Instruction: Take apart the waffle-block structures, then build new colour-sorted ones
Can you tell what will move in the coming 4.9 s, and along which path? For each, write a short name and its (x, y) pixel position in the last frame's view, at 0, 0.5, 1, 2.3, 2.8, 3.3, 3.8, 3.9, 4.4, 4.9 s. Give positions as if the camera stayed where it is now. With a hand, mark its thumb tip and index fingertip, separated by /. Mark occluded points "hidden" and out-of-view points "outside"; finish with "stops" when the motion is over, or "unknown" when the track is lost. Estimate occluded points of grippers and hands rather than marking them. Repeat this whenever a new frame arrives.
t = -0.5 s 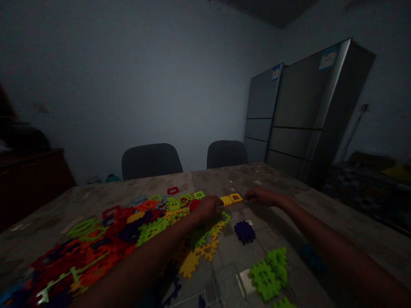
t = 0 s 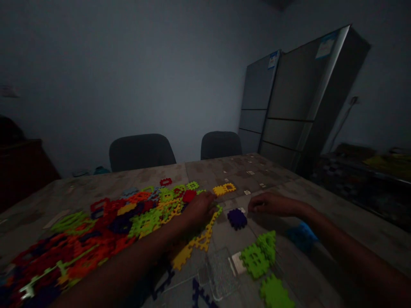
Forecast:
green window block: (255, 260) (255, 260) (263, 267) (268, 276) (268, 276) (268, 276) (268, 276) (268, 276) (270, 276) (273, 269)
left hand: (216, 211)/(219, 205) (242, 289)/(256, 252) (252, 290)/(263, 259) (241, 295)/(251, 260) (222, 216)/(225, 206) (217, 219)/(217, 212) (229, 272)/(242, 245) (238, 292)/(254, 258) (260, 296)/(268, 270) outside/(280, 298)
right hand: (253, 211)/(250, 216) (262, 241)/(254, 242) (268, 247)/(260, 249) (277, 231)/(267, 234) (294, 207)/(284, 204) (294, 221)/(282, 216) (294, 244)/(278, 231) (287, 254)/(270, 238) (289, 277)/(266, 261) (284, 267)/(264, 260)

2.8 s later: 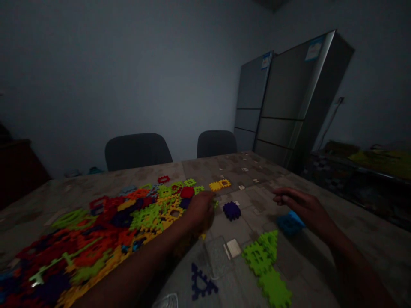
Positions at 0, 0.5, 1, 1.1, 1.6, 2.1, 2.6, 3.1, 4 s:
green window block: (258, 257) (258, 257) (258, 257) (258, 257) (260, 257) (262, 251) (260, 248) (260, 253) (259, 255)
left hand: (218, 209)/(220, 200) (214, 213)/(213, 206) (224, 257)/(236, 233) (232, 272)/(246, 243) (251, 275)/(259, 253) (256, 293)/(267, 274) (266, 290)/(266, 286) (249, 275)/(255, 240) (225, 266)/(238, 244)
right hand: (281, 196)/(273, 195) (280, 208)/(272, 206) (280, 228)/(267, 219) (275, 237)/(261, 226) (276, 257)/(257, 245) (272, 249)/(255, 244) (274, 245)/(255, 240) (271, 245)/(254, 243) (279, 226)/(264, 220)

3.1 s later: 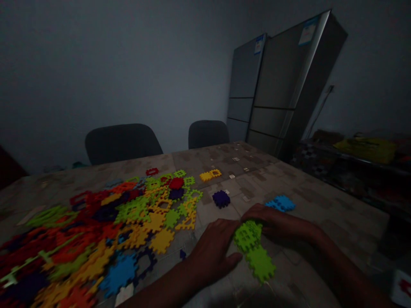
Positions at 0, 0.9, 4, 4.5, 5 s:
left hand: (236, 257)/(242, 225) (214, 250)/(226, 230) outside/(56, 290) outside/(47, 303) outside
right hand: (258, 228)/(241, 227) (265, 211)/(252, 206) (205, 249)/(192, 240) unknown

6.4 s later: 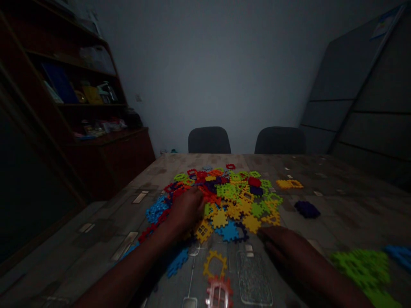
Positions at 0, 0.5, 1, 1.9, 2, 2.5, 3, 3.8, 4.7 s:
yellow arch frame block: (215, 265) (215, 265) (215, 265) (215, 265) (215, 265) (216, 257) (211, 243) stops
orange square lattice block: hidden (216, 260) (224, 270) (209, 268) (209, 268) hidden hidden hidden hidden
left hand: (202, 202)/(202, 205) (213, 248)/(206, 243) (228, 271)/(221, 263) (212, 287)/(217, 246) (213, 293)/(219, 247) outside/(230, 281) outside/(226, 286) outside/(223, 271) outside/(224, 273)
right hand: (271, 245)/(257, 240) (263, 247)/(249, 242) (240, 298)/(229, 249) (280, 258)/(270, 243) (284, 257)/(275, 243) (271, 254)/(262, 254) (262, 236)/(251, 233) (221, 203)/(215, 202) (238, 215)/(230, 216)

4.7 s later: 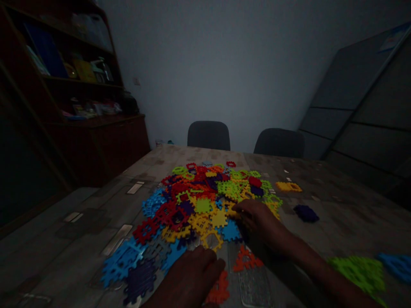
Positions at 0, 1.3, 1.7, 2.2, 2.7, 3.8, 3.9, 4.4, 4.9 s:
orange four-pane window block: hidden (242, 221) (218, 274) (217, 284) (219, 281) stops
left hand: outside/(223, 272) outside/(224, 262) (196, 256)/(206, 237) outside/(224, 261) outside/(224, 263) (215, 291)/(220, 265) (212, 286)/(220, 265) (210, 296)/(220, 266) (202, 306)/(223, 266)
right hand: (240, 214)/(231, 215) (247, 233)/(242, 221) (226, 299)/(223, 270) (232, 305)/(228, 275) (216, 201)/(211, 203) (222, 194)/(214, 195) (222, 199)/(217, 202) (218, 203)/(218, 204) (240, 238)/(229, 241)

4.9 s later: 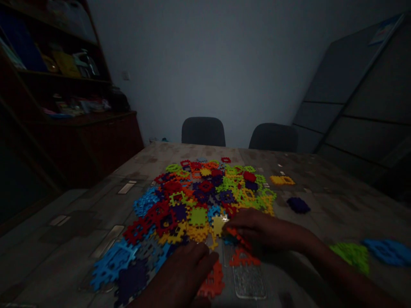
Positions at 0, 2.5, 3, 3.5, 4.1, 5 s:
orange arched-window block: (213, 283) hidden (338, 202) (342, 204) (347, 207) (336, 206)
orange triangle block: (243, 258) (358, 206) (345, 206) (344, 206) (344, 206) (339, 205)
orange four-pane window block: (213, 276) hidden (334, 201) (339, 203) (344, 205) (333, 203)
right hand: (234, 232)/(223, 236) (363, 214)/(350, 204) (341, 205)/(338, 201) (336, 205)/(330, 200) (343, 199)/(341, 196) (334, 200)/(334, 196)

